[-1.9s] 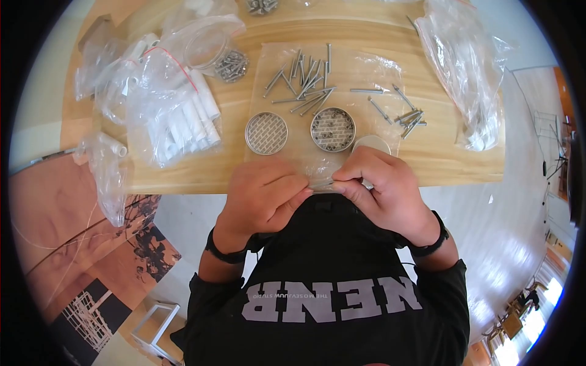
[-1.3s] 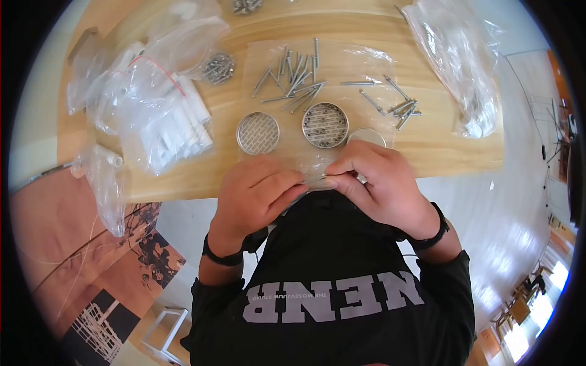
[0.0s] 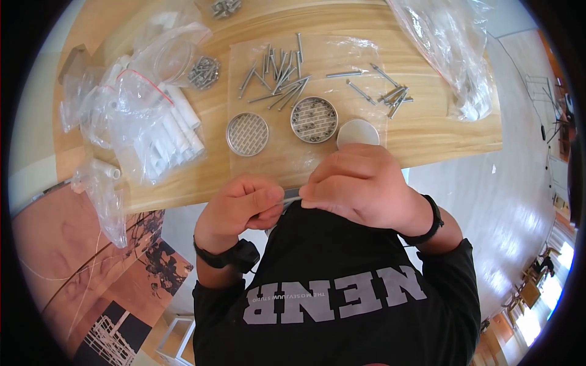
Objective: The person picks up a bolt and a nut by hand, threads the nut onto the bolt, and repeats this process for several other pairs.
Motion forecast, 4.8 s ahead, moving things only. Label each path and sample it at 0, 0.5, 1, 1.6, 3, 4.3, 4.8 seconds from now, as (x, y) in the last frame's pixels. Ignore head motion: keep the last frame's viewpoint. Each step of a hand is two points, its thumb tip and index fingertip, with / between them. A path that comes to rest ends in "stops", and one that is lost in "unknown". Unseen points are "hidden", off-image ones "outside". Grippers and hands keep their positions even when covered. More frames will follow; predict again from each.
long silver bolt: (291, 199) (303, 187) (301, 198) (243, 99) (243, 103) stops
long silver bolt: (361, 91) (361, 91) (361, 91) (361, 91) (353, 90) (286, 187) (314, 188)
small silver nut: hidden (311, 185) (310, 196) (305, 125) hidden hidden hidden
small silver nut: (368, 98) (368, 98) (368, 98) hidden hidden hidden (351, 189)
left hand: (275, 185)/(257, 215) (297, 195)/(287, 190) (286, 193)/(276, 225) (240, 107)/(233, 111) (227, 171)/(225, 166) (279, 185)/(274, 189) (303, 187)/(293, 186)
right hand: (310, 203)/(315, 193) (314, 193)/(322, 182) (314, 205)/(320, 194) (311, 131)/(313, 121) (363, 89)/(364, 83) (311, 193)/(319, 187) (341, 192)/(338, 186)

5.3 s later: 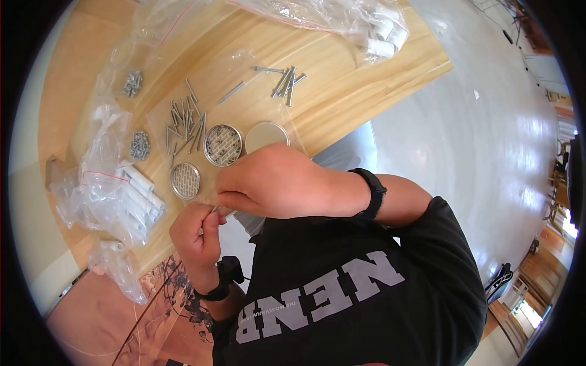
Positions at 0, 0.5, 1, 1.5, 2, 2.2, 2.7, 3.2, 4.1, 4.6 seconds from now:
long silver bolt: (214, 210) (213, 209) (213, 201) (211, 192) (201, 192) (208, 188) (203, 186) (202, 186) (210, 184) (209, 185)
small silver nut: (228, 196) (225, 193) (222, 190) (222, 181) (211, 180) (219, 177) (215, 174) (214, 172) (219, 172) (222, 172)
left hand: (212, 209)/(214, 214) (212, 209)/(214, 211) (211, 207)/(213, 210) (210, 202)/(208, 204) (203, 199)/(204, 201) unknown
right hand: (228, 201)/(234, 190) (227, 201)/(228, 188) (219, 198)/(225, 189) (211, 188)/(209, 182) (204, 186)/(204, 180) (217, 177)/(219, 170) (211, 175)/(219, 173) (213, 174)/(206, 164) (221, 174)/(228, 169) (221, 179)/(229, 173)

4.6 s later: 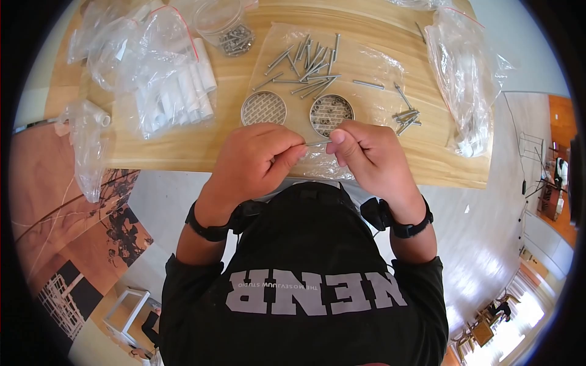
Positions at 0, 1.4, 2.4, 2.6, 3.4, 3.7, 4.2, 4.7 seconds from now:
long silver bolt: (315, 143) (314, 142) (308, 151) (309, 154) (317, 154) (308, 161) (310, 159) (311, 157)
small silver nut: (330, 141) (330, 139) (326, 149) (325, 151) (329, 154) (325, 160) stops
right hand: (328, 147)/(330, 145) (329, 144)/(332, 138) (330, 152)/(328, 144) (330, 155)/(329, 147) (336, 159)/(334, 153) (334, 163)/(330, 157) stops

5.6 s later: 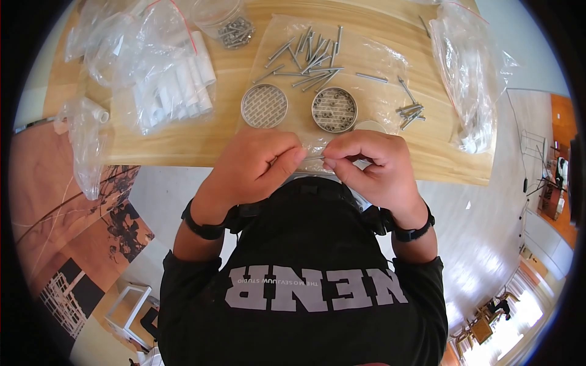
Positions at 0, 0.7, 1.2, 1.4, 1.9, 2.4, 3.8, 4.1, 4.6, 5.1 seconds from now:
long silver bolt: (311, 158) (310, 154) (253, 135) (277, 66) (277, 57) (281, 65) stops
long silver bolt: (407, 90) (407, 90) (407, 90) (407, 90) (407, 90) (407, 90) (407, 90) (407, 90) (429, 133) (380, 160)
small silver nut: (323, 158) (322, 153) (307, 137) (301, 131) (287, 117) (287, 117) hidden hidden hidden hidden
small silver nut: (401, 81) (401, 81) (401, 81) (401, 81) (401, 81) (401, 81) (401, 81) (400, 94) (396, 119) (389, 152)
left hand: (303, 154)/(287, 160) (297, 156)/(290, 154) (252, 102)/(252, 121) (266, 70)/(252, 73) (265, 79)/(258, 65) (255, 126)/(259, 104) (238, 143)/(239, 127) (252, 146)/(256, 133) (304, 162)/(314, 150) (368, 179)/(383, 151)
right hand: (331, 161)/(330, 154) (339, 156)/(338, 150) (341, 134)/(340, 127) (342, 117)/(344, 113) (416, 95)/(417, 90) (305, 128)/(307, 114) (417, 89)/(422, 82) (410, 94)/(415, 91) (425, 144)/(429, 137) (378, 167)/(378, 158)

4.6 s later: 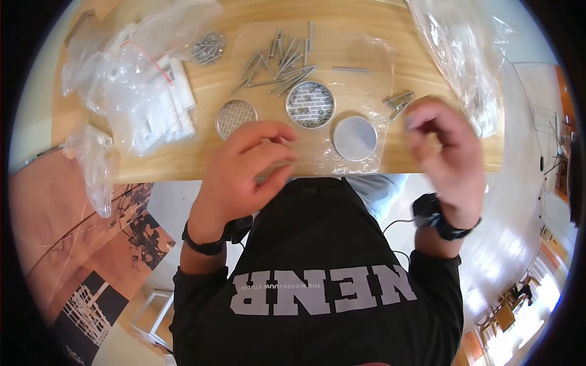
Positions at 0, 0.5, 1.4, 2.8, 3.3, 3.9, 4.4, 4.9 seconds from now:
long silver bolt: (409, 124) (360, 159) (361, 158) (357, 159) (353, 158) (354, 157) (350, 159) (349, 158)
small silver nut: (378, 111) (369, 150) (353, 159) hidden hidden hidden hidden hidden
left hand: (282, 169)/(290, 156) (349, 180)/(358, 150) (337, 164)/(339, 155) (337, 168)/(331, 164) (335, 166)/(328, 161) stops
right hand: (407, 137)/(410, 129) (357, 167)/(356, 157) (361, 164)/(360, 153) (366, 155)/(366, 151) (362, 161)/(364, 151) (359, 160)/(362, 146) (364, 159)/(364, 154) (360, 162)/(364, 157)

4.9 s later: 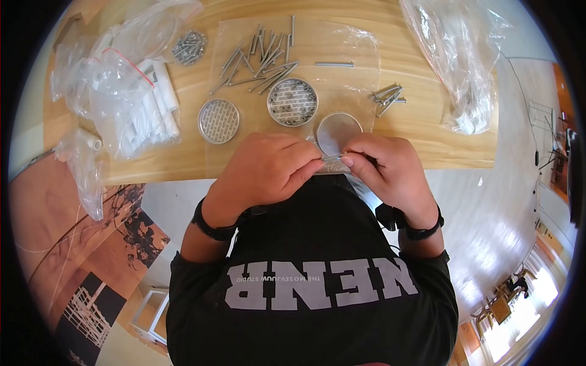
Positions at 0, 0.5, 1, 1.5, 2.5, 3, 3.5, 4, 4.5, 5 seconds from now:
long silver bolt: (331, 157) (330, 159) (328, 158) (327, 158) (320, 168) (321, 164) (313, 169) (312, 174) (310, 174) (299, 175)
right hand: (343, 160)/(347, 155) (343, 160)/(344, 158) (343, 157)/(345, 159) (340, 164)/(341, 154) (340, 171)/(338, 166) (341, 166)/(340, 160) (339, 172)/(338, 166) (330, 180)/(328, 173) stops

